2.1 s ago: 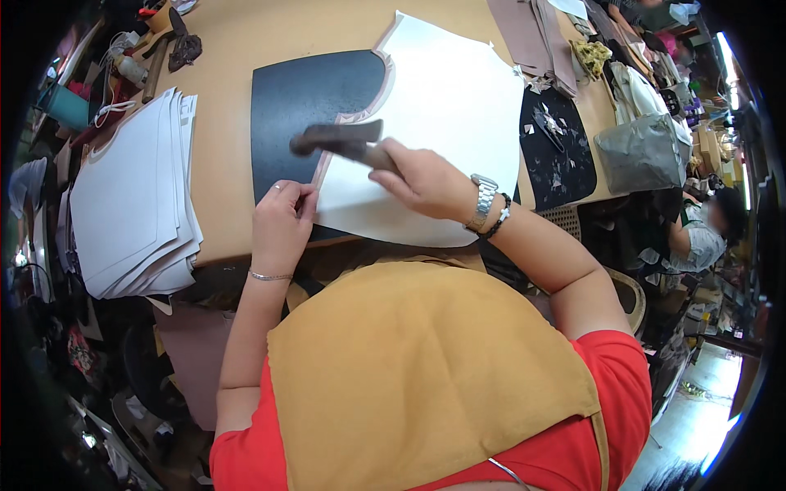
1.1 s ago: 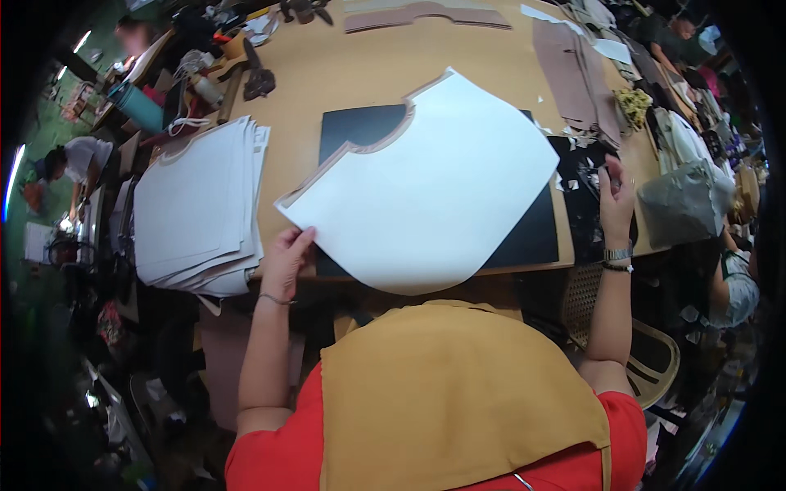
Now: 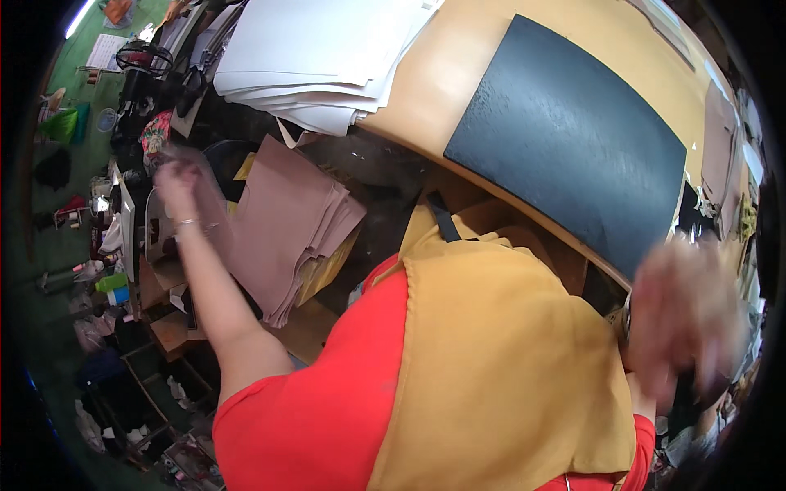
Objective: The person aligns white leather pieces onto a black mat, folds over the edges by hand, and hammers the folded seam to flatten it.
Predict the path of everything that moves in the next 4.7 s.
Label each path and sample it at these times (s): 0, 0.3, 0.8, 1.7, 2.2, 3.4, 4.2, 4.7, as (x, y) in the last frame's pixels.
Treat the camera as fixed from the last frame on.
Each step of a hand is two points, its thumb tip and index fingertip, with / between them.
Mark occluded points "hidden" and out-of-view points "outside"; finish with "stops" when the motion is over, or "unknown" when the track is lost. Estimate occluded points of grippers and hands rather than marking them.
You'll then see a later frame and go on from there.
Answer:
white leather piece with pink reverse: (276, 227) (271, 217) (266, 198) hidden hidden hidden hidden hidden
white leather piece with pink reverse: (313, 37) (313, 37) (313, 37) outside (557, 101) (556, 111) (564, 114) (580, 152)
small black thread snips: (690, 246) (690, 246) (690, 246) (699, 247) (693, 248) (643, 191) (675, 205) (691, 237)
left hand: (165, 184)/(167, 180) (297, 218)/(271, 222) (268, 192)/(245, 203) outside (530, 205)/(561, 178) (572, 240)/(616, 224) (576, 217)/(614, 177) (578, 141)/(560, 84)
right hand: (656, 355)/(673, 320) (625, 211)/(643, 186) (620, 217)/(642, 193) (680, 240)/(688, 236) (694, 251)/(694, 244) (636, 177)/(629, 196) (658, 193)/(659, 203) (689, 230)/(690, 236)

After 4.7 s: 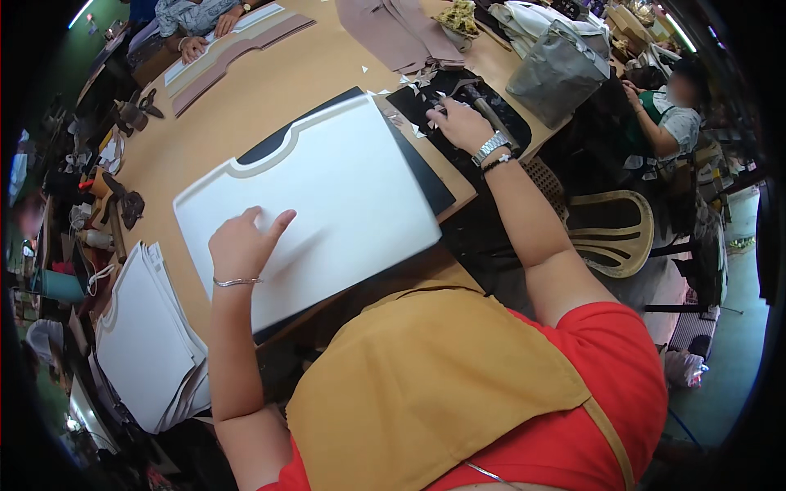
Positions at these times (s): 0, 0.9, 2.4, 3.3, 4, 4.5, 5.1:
white leather piece with pink reverse: (313, 209) (359, 239) (362, 240) (356, 243) (275, 212) (265, 203) (259, 224)
small black thread snips: (440, 108) (314, 196) (299, 214) (304, 186) (424, 95) (358, 230) (348, 209)
left hand: (291, 222)/(248, 203) (278, 216)/(272, 213) (286, 221)/(293, 219) (290, 231)/(294, 231) (276, 213)/(243, 191) (287, 236)/(272, 199) (342, 300)/(330, 254)
right hand: (432, 108)/(443, 104) (310, 199)/(320, 200) (296, 212)/(324, 220) (310, 200)/(303, 182) (428, 104)/(428, 94) (367, 235)/(352, 219) (338, 202)/(357, 219)

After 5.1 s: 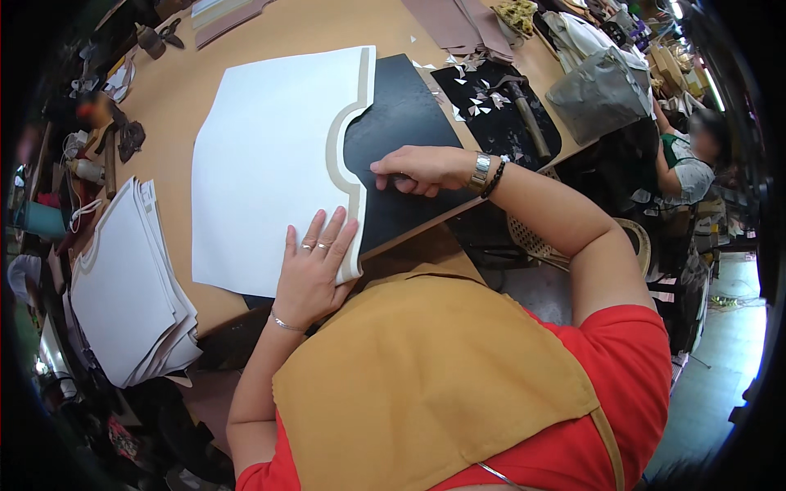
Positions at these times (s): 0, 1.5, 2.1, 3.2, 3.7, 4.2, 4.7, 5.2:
small black thread snips: (391, 176) (366, 175) (366, 176) (375, 149) (370, 151) (374, 154) stops
left hand: (352, 270)/(352, 219) (358, 274)/(359, 222) (354, 274)/(355, 224) (332, 163)/(329, 166) stops
right hand: (372, 165)/(386, 188) (356, 167)/(379, 188) (356, 166)/(378, 186) (362, 139)/(375, 163) (357, 140)/(370, 165) stops

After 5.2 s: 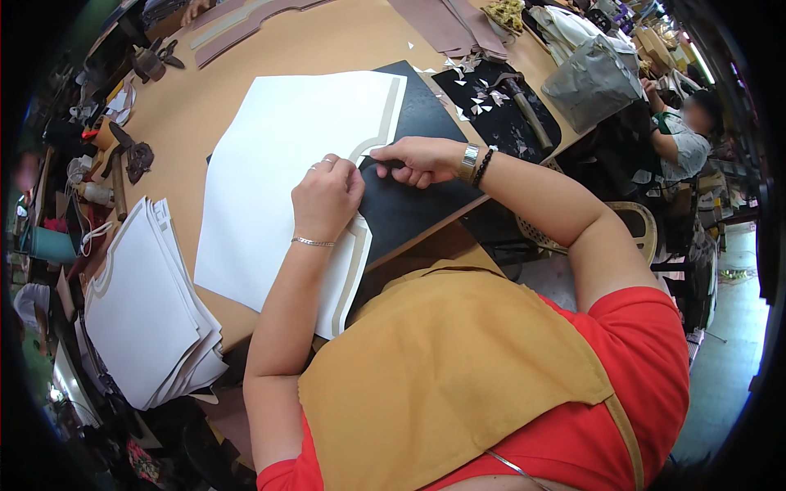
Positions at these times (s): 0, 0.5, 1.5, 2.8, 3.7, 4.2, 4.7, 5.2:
hammer with wooden handle: (526, 108) (526, 108) (526, 108) (489, 86) (402, 117) (412, 129) (412, 137) (410, 136)
white leather piece with pink reverse: (279, 180) (279, 190) (374, 211) (368, 210) (363, 222) stops
small black thread snips: (387, 161) (479, 104) hidden hidden (497, 102) stops
left hand: (353, 170)/(349, 173) (328, 178)/(309, 135) (381, 141)/(371, 119) (362, 149)/(364, 137) (363, 176)/(350, 159) (360, 187)/(335, 180) (356, 167)/(348, 163) (361, 169)/(356, 166)
right hand: (372, 152)/(386, 174) (472, 104)/(477, 104) (411, 125)/(401, 115) (473, 82)/(469, 74) (410, 141)/(422, 133) (421, 151)/(432, 145) stops

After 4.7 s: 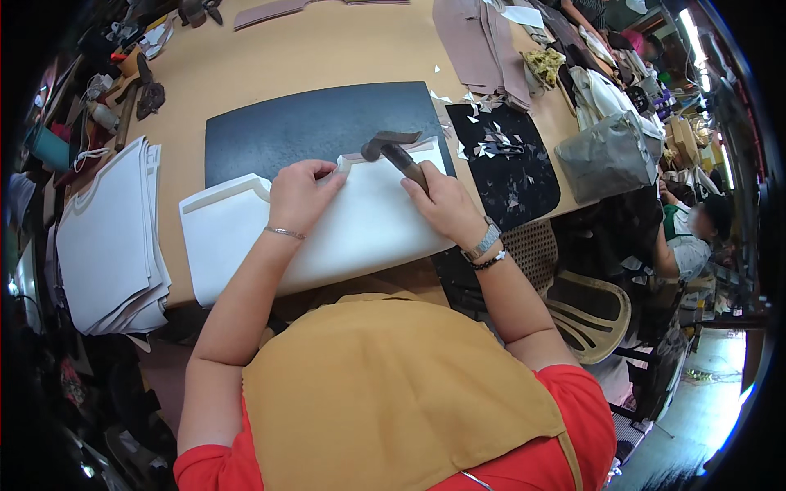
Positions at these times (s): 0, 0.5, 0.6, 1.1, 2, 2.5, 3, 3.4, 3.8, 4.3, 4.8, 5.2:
hammer with wooden handle: (402, 161) (399, 159) (390, 155) (375, 154) (363, 169) (364, 173) (364, 175) (378, 143) (364, 150) (358, 157) (357, 178) (360, 180)
white leather piece with pink reverse: (329, 227) (331, 232) (330, 229) (327, 231) (325, 236) (322, 235) (327, 236) (369, 197) (372, 204) stops
left hand: (339, 174)/(333, 168) (343, 177)/(340, 173) (345, 178)/(340, 174) (335, 181)/(332, 171) (322, 196)/(324, 191) (312, 199)/(311, 191) (312, 199)/(310, 194) (329, 161)/(319, 154) (324, 182)/(320, 176) (313, 194)/(308, 189) (301, 202)/(296, 185) (298, 206)/(297, 195)
right hand: (406, 181)/(422, 181) (404, 181)/(420, 178) (394, 178)/(410, 171) (384, 175)/(400, 167) (378, 193)/(395, 184) (378, 192)/(395, 183) (381, 190)/(398, 177) (388, 162)/(403, 157) (374, 170)/(390, 164) (371, 180)/(388, 171) (369, 200)/(384, 191) (370, 200)/(383, 192)

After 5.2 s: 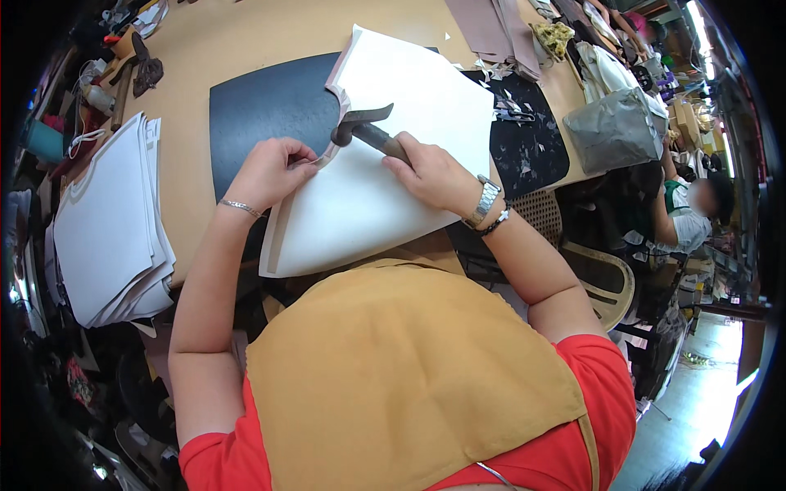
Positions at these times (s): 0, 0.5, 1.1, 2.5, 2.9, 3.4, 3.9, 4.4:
hammer with wooden handle: (378, 139) (363, 143) (368, 149) (364, 148) (341, 154) (357, 142) (358, 146) (337, 138)
left hand: (311, 169)/(308, 159) (312, 168)/(311, 164) (301, 173)/(300, 162) (293, 192)/(296, 179) (297, 202)/(279, 186) (298, 179)/(285, 158) (293, 182)/(295, 160) (287, 197)/(287, 174)
right hand: (387, 161)/(399, 153) (372, 161)/(391, 150) (377, 172)/(393, 165) (369, 173)/(384, 163) (346, 173)/(364, 159) (365, 167)/(381, 158) (364, 165)/(380, 155) (344, 151)/(363, 143)

